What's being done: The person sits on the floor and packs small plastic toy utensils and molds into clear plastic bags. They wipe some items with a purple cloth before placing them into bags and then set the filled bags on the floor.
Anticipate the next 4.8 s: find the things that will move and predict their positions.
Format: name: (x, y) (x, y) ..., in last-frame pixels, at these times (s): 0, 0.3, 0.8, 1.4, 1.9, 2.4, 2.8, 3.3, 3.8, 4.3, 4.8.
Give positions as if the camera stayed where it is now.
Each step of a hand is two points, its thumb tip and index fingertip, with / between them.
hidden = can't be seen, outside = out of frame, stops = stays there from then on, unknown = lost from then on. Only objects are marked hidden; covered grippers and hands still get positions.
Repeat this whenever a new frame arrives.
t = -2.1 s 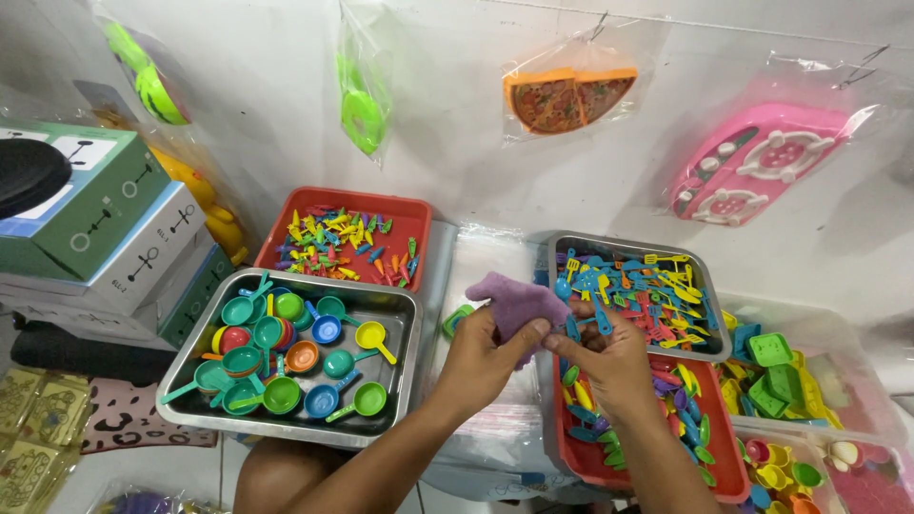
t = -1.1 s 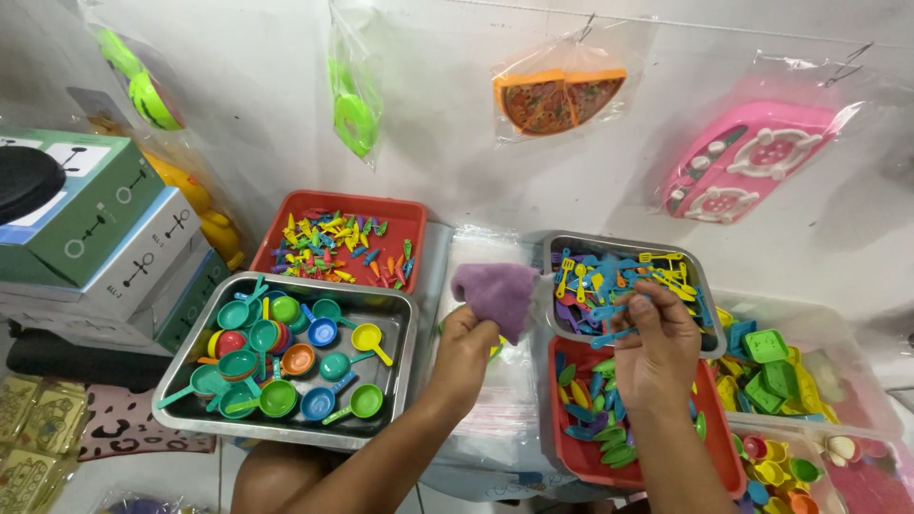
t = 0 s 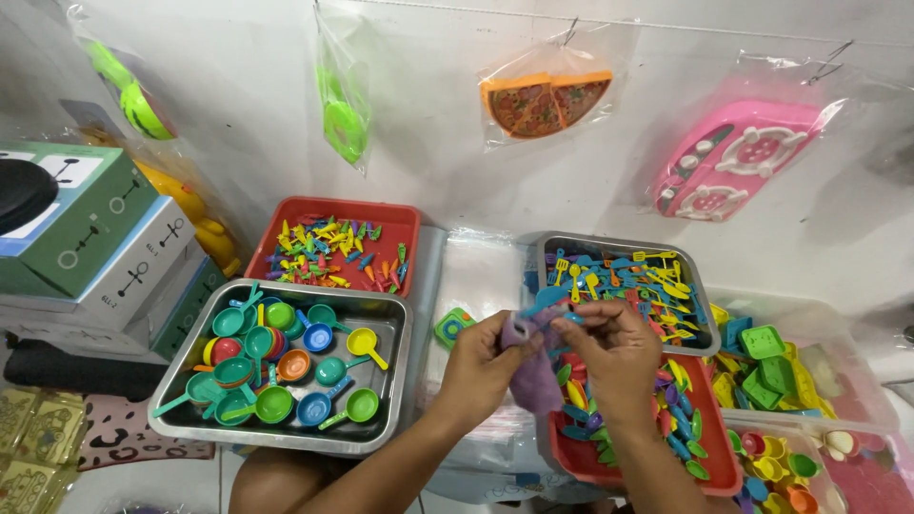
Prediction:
purple and grey cloth: (533, 367) (518, 373) (399, 287) (492, 333) (552, 367) (570, 408) (550, 388) (514, 335) (393, 254) (416, 266) (456, 286)
bunch of blue toy utensils: (550, 307) (545, 308) (475, 355) stops
left hand: (540, 338)/(547, 325) (535, 338)/(516, 353) (394, 275)/(386, 266) (494, 330)/(501, 312) (542, 398)/(531, 295) (549, 397)/(549, 401) (494, 309)/(560, 349) (492, 312)/(502, 310) (347, 234)/(379, 234) (373, 246)/(401, 245) (425, 264)/(445, 265)
right hand: (559, 322)/(575, 311) (561, 327)/(575, 314) (512, 335)/(523, 308) (524, 339)/(538, 315) (566, 349)/(571, 333) (576, 312)/(580, 307) (553, 361)/(548, 338) (546, 355)/(542, 292) (577, 369)/(576, 356) (567, 365)/(572, 362) (594, 353)/(591, 344)

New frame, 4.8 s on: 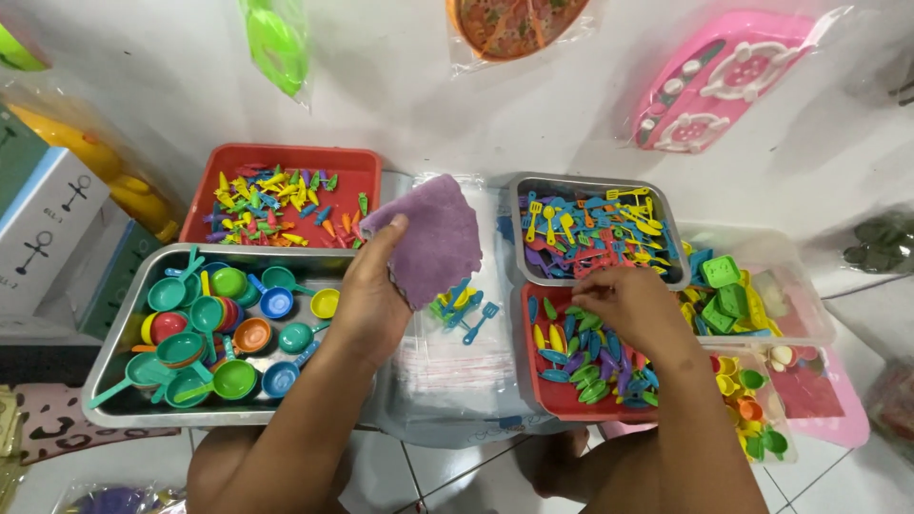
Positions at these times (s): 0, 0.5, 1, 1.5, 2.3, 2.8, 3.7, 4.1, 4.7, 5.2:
purple and grey cloth: (430, 240) (449, 250) (520, 297) (502, 287) (495, 286) (483, 273) (520, 305) (508, 284) (174, 205) (133, 218)
pair of small green toy vegetables: (577, 310) (593, 302) (539, 282) (525, 266) (530, 261) (559, 270) hidden hidden hidden hidden
left hand: (393, 218)/(416, 217) (423, 234)/(417, 253) (456, 268)/(513, 273) (514, 279)/(510, 271) (505, 264)/(502, 279) (475, 250)/(486, 260) (526, 280)/(537, 280) (500, 277)/(510, 272) (75, 233)/(119, 198) (52, 238)/(89, 212)
right hand: (574, 300)/(570, 291) (583, 311)/(588, 301) (552, 272)/(561, 269) (528, 287)/(527, 260) (529, 283)/(534, 253) (576, 262)/(574, 246) (544, 291)/(540, 267) (531, 283)/(534, 247) (444, 243)/(446, 220) (305, 194)/(304, 173)

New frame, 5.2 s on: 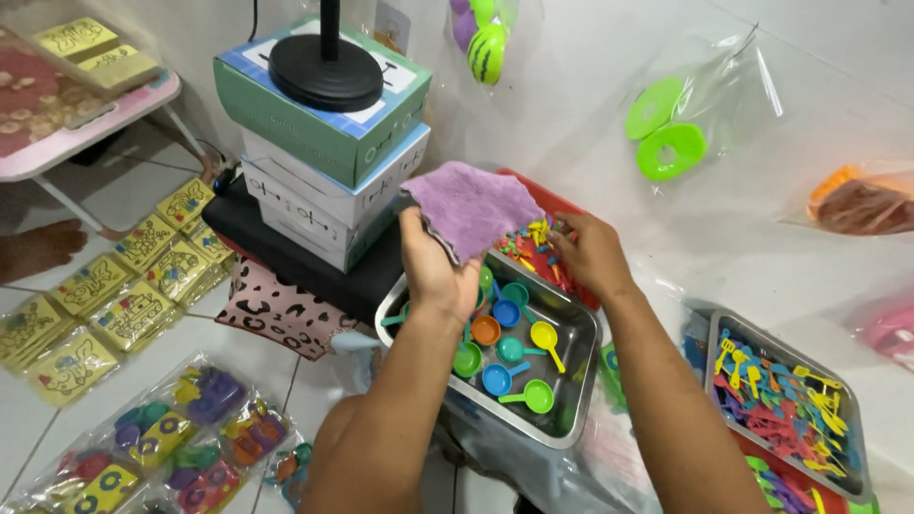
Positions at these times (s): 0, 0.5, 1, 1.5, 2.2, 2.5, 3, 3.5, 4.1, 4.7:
purple and grey cloth: (471, 207) (493, 213) (590, 269) (684, 352) (710, 390) (729, 402) (734, 405) (735, 399) (733, 376) (507, 204)
small yellow toy pieces: hidden hidden (681, 261) (690, 357) hidden hidden hidden (738, 387) (742, 385) (652, 377)
left hand: (423, 196)/(442, 187) (447, 200)/(467, 193) (555, 247)/(578, 244) (704, 341)/(699, 335) (727, 394)/(727, 379) (755, 406)/(756, 386) (734, 403)/(733, 378) (742, 409)/(736, 378) (719, 365)/(734, 354) (469, 207)/(487, 186)
right hand: (547, 239)/(550, 221) (558, 250)/(559, 227) (676, 270)/(694, 263) (720, 365)/(701, 330) (713, 402)/(714, 373) (726, 399)/(722, 375) (738, 401)/(737, 400) (767, 404)/(736, 402) (761, 400)/(766, 387) (677, 372)/(697, 352)

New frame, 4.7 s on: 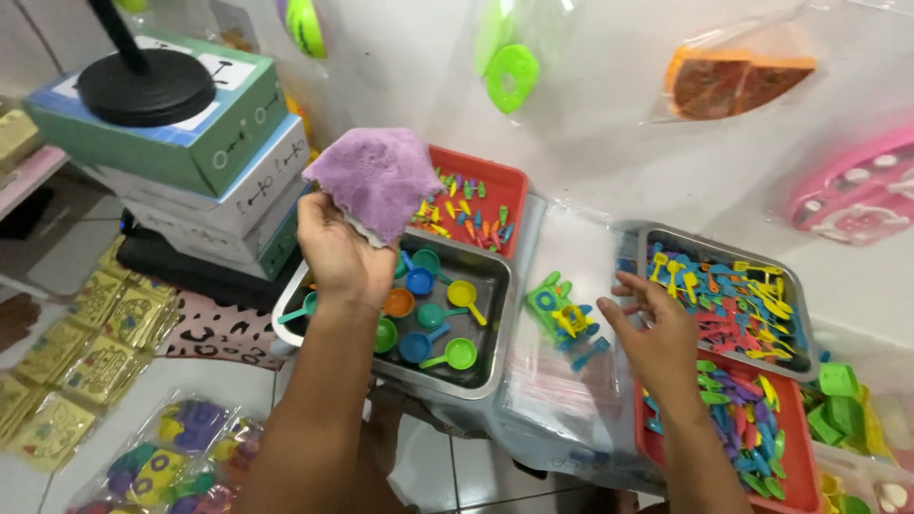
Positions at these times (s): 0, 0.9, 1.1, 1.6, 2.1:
purple and grey cloth: (374, 178) (371, 179) (421, 191) (561, 255) (594, 318)
teal toy pan: (430, 314) (427, 291) (508, 252) (582, 256) (613, 333)
left hand: (334, 190)/(348, 165) (338, 188)/(349, 168) (396, 198)/(405, 160) (564, 259)/(569, 230) (571, 324)/(590, 310)
right hand: (597, 304)/(614, 279) (439, 311)/(434, 276) (513, 270)/(504, 236) (593, 285)/(581, 255) (610, 341)/(625, 368)

